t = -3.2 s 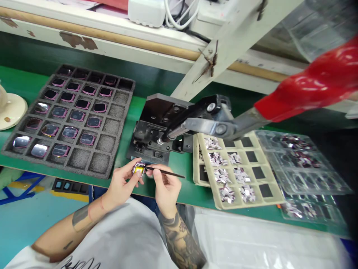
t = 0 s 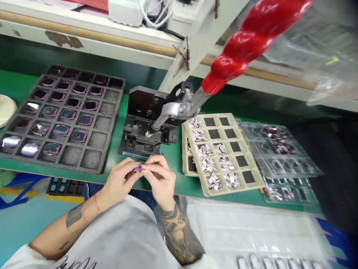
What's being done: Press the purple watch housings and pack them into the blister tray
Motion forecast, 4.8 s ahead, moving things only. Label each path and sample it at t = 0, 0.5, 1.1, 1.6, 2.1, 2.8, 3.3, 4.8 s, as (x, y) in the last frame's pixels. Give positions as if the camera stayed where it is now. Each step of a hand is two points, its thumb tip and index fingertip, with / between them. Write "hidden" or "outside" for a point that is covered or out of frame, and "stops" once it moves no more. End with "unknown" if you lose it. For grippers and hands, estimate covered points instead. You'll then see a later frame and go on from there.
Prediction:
purple watch housing with screen: (138, 170) (141, 174) (135, 176) (97, 166) (74, 161) (138, 188) (157, 191) (132, 171)
purple watch back cover: hidden hidden hidden hidden hidden hidden outside (132, 168)
left hand: (142, 171)/(144, 170) (145, 176)/(144, 177) (136, 174)/(136, 177) (96, 170)/(100, 163) (74, 162)/(76, 159) (139, 194)/(141, 186) (161, 195)/(158, 178) (130, 171)/(134, 167)
right hand: (144, 168)/(142, 166) (144, 170)/(142, 169) (144, 178)/(145, 163) (174, 144)/(176, 136) (98, 147)/(91, 142) (227, 236)/(225, 225) (253, 265)/(262, 255) (140, 168)/(138, 167)

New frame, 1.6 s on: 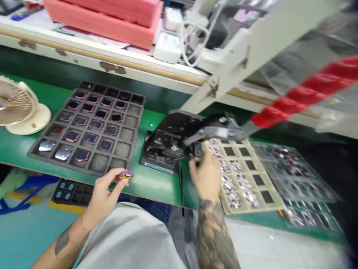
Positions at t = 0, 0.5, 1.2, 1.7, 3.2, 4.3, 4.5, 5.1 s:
purple watch housing with screen: (125, 176) (103, 169) (162, 202) (181, 206) (158, 184) hidden hidden hidden
purple watch back cover: hidden hidden hidden outside (158, 181) hidden hidden hidden
red-handled press lever: (308, 91) (308, 91) (308, 91) (308, 91) (308, 91) (249, 163) (240, 174) (209, 159)
left hand: (124, 179)/(127, 173) (105, 170)/(103, 167) (164, 208)/(164, 200) (186, 211)/(180, 193) (156, 183)/(159, 179) (162, 175)/(167, 168) (172, 211)/(170, 210) (81, 155)/(83, 151)
right hand: (194, 160)/(195, 152) (125, 157)/(119, 152) (251, 264)/(247, 250) outside (167, 181)/(164, 180) unknown

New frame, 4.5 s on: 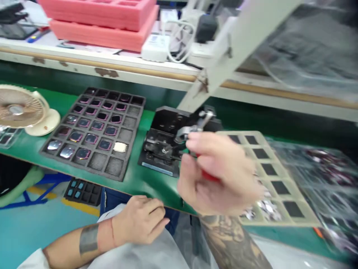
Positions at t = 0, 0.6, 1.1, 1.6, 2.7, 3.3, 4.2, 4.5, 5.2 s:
purple watch housing with screen: (83, 154) (84, 152) (137, 170) (158, 174) (160, 174) (160, 177) (157, 176) (157, 172) (158, 184)
black tweezers: (180, 182) (182, 180) (209, 203) (186, 195) (167, 203) (193, 201) (190, 194) (190, 193) (179, 181)
red-handled press lever: (208, 166) (193, 155) stops
left hand: (164, 212)/(164, 211) (82, 154)/(84, 150) (133, 166)/(141, 163) (156, 169)/(161, 169) (163, 178)/(162, 168) (166, 177)/(163, 173) (161, 177)/(160, 168) (158, 172)/(159, 164) (160, 187)/(159, 181)
right hand: (177, 153)/(179, 155) (180, 182)/(180, 170) (198, 192)/(195, 182) (179, 188)/(177, 178) (163, 186)/(161, 182) (179, 188)/(178, 183) (182, 190)/(181, 186) (181, 190)/(178, 189) (217, 176)/(209, 171)

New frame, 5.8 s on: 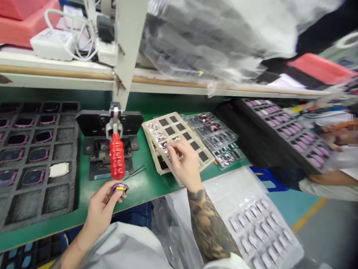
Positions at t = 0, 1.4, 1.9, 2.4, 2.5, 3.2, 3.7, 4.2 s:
purple watch housing with screen: (120, 188) (110, 189) (122, 198) (133, 206) (136, 208) (95, 201) (97, 189) (92, 203)
purple watch back cover: hidden hidden hidden (278, 254) (245, 241) (95, 200) (97, 187) (92, 202)
right hand: (167, 146)/(163, 149) (116, 196)/(112, 181) (222, 227)/(218, 217) (256, 246)/(255, 231) (225, 230)/(228, 222) (111, 199)/(108, 188) (120, 181)/(119, 175) unknown

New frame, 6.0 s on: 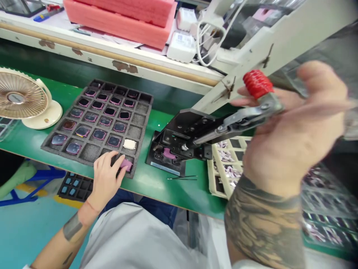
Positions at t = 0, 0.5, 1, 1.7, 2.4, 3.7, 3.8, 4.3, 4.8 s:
purple watch housing with screen: (73, 148) (76, 147) (113, 158) (169, 175) (169, 176) (171, 178) (169, 178) (170, 179) (174, 184)
black tweezers: (182, 178) (182, 178) (182, 178) (221, 200) (194, 188) (195, 184) stops
red-handled press lever: (258, 84) (225, 159) (201, 162) stops
left hand: (123, 167)/(125, 158) (70, 152)/(81, 145) unknown
right hand: (330, 109)/(253, 96) (194, 151)/(206, 143) (188, 189)/(182, 179) (204, 187)/(205, 184) (180, 179)/(180, 177) (222, 183)/(213, 176) (243, 180)/(233, 175) (249, 173)/(238, 167) (198, 180)/(195, 177)

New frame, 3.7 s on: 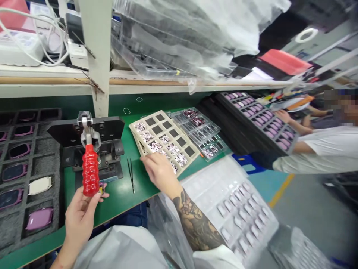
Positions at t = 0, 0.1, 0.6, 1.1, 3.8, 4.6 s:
purple watch housing with screen: (101, 189) (101, 191) (99, 192) (103, 195) (104, 199) (91, 192)
purple watch back cover: hidden hidden hidden hidden (209, 230) (96, 189)
left hand: (100, 191)/(96, 185) (101, 192)/(97, 185) (101, 192)/(98, 185) (108, 195)/(111, 191) (107, 195)/(97, 181) (95, 192)/(97, 180)
right hand: (146, 162)/(140, 159) (157, 150)/(152, 149) (160, 141)/(154, 140) (122, 176)/(121, 174) (209, 235)/(204, 224) (103, 191)/(99, 179)

